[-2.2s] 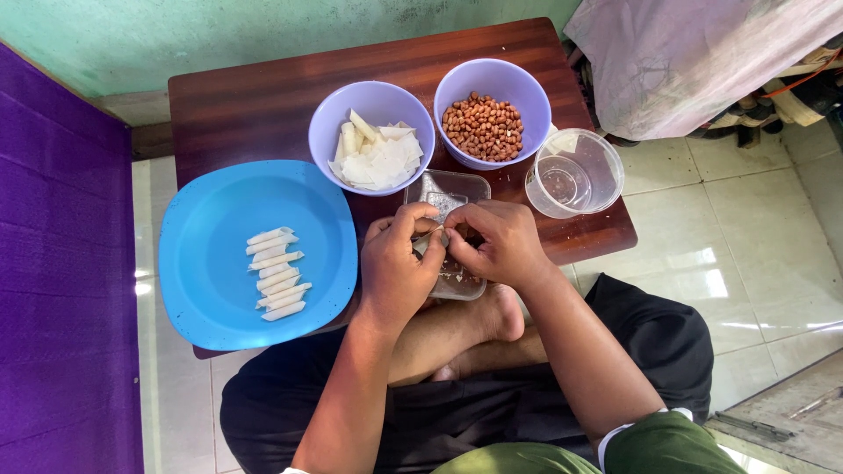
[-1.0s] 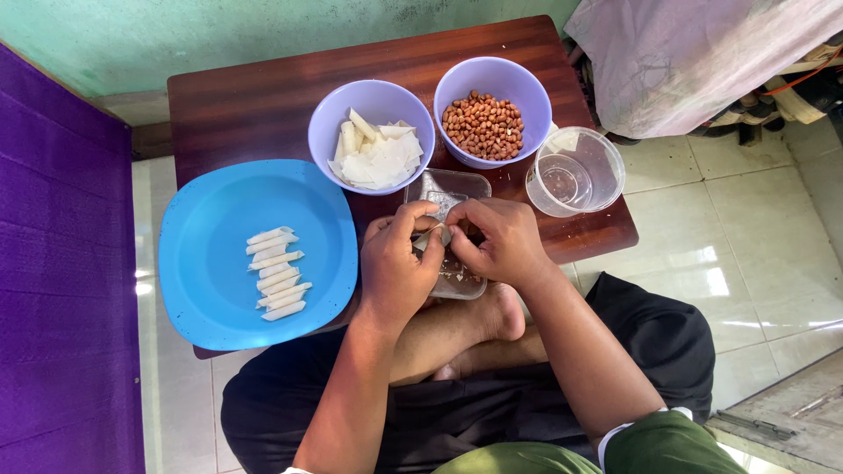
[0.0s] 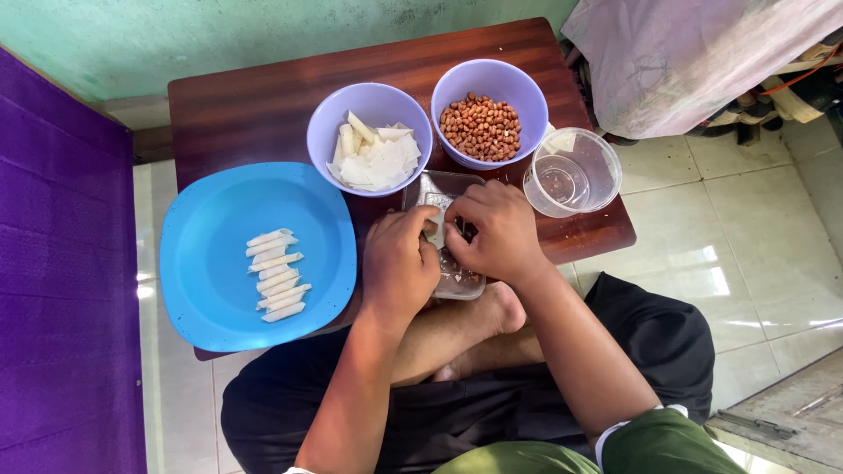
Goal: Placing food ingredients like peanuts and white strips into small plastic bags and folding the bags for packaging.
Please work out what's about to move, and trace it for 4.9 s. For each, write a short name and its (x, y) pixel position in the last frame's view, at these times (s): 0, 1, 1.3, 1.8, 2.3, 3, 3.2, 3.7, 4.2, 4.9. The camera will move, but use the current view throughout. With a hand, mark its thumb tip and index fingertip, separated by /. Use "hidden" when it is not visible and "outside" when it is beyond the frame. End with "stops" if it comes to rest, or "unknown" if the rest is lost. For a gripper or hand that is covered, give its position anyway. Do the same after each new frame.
small translucent white wrapper: (436, 232) (467, 242) (467, 242) (467, 242) (467, 242) (467, 242) (467, 242) (491, 242) (460, 235) (447, 236)
left hand: (419, 239)/(436, 210) (465, 248)/(466, 241) (504, 222)/(514, 221) (471, 138)/(464, 131) (474, 139)/(466, 115) (484, 136)/(478, 118) (488, 135)/(483, 125) (497, 242)/(499, 221) (451, 237)/(456, 219) (438, 245)/(439, 224)
right hand: (447, 223)/(453, 222) (522, 226)/(520, 219) (535, 177)/(530, 165) (495, 130)/(493, 125) (502, 128)/(465, 88) (498, 133)/(467, 94) (504, 124)/(477, 84) (509, 232)/(508, 216) (479, 221)/(476, 202) (470, 220)/(461, 203)

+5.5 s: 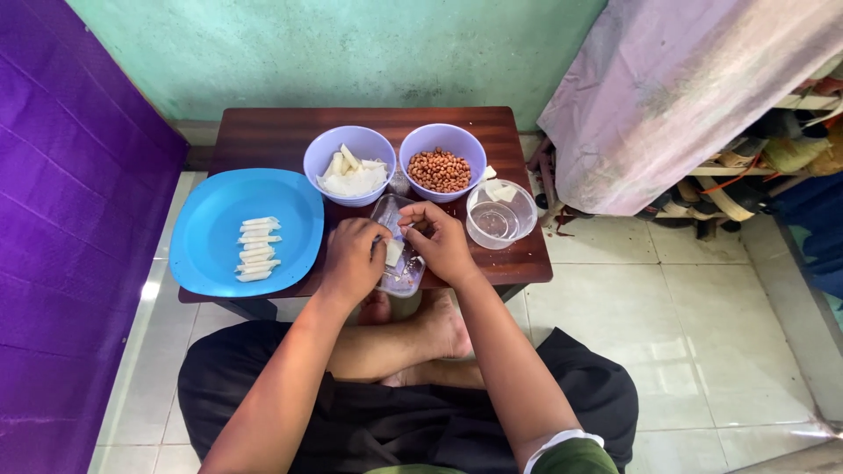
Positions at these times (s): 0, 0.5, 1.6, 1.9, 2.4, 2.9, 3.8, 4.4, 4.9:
left hand: (383, 243)/(388, 238) (382, 228)/(386, 222) stops

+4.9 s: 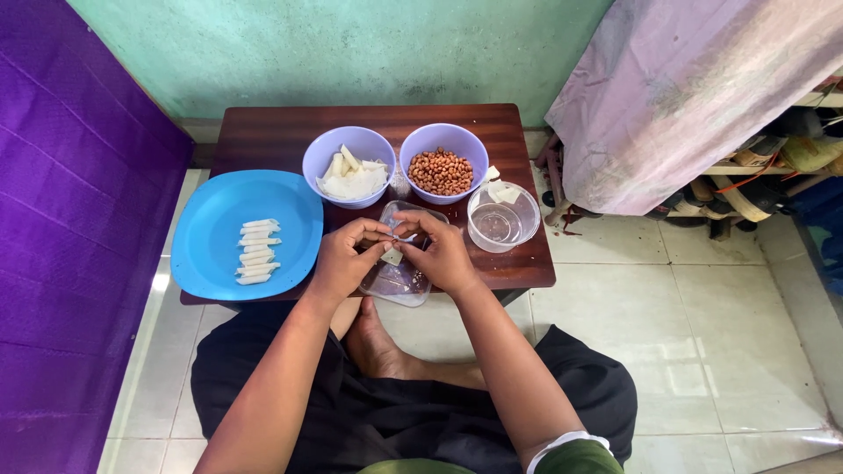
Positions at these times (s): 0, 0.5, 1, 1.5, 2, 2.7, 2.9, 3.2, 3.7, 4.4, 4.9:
small translucent white wrapper: (393, 253) (392, 254) (391, 255) (389, 257) (389, 251) (404, 293) (436, 324) (524, 354) (661, 451) (466, 321) (376, 250)
left hand: (388, 244)/(392, 229) (389, 245)/(392, 229) (390, 243)/(395, 227) (391, 245)/(395, 227) (392, 246)/(391, 227) (399, 295)/(393, 294) (433, 321)/(434, 319) (524, 354)/(521, 346) (654, 444)/(663, 442) (460, 321)/(465, 315) (381, 249)/(384, 246)
right hand: (395, 246)/(392, 216) (395, 246)/(390, 223) (393, 248)/(389, 230) (394, 250)/(388, 232) (394, 246)/(390, 224) (398, 305)/(397, 278) (436, 333)/(438, 312) (525, 361)/(527, 344) (655, 456)/(667, 435) (462, 322)/(468, 308) (385, 249)/(381, 244)

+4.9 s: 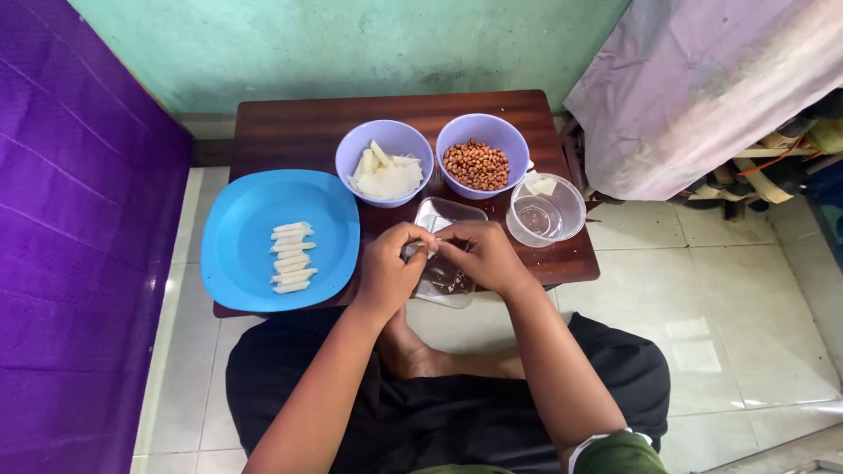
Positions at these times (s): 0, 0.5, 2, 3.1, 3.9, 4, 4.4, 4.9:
small translucent white wrapper: (424, 248) (431, 243) (436, 240) (439, 242) (438, 240) (438, 239) (440, 241) (440, 246)
left hand: (428, 246)/(435, 244) (433, 245)/(437, 235) (436, 247)/(432, 224) (438, 240)/(433, 226) stops

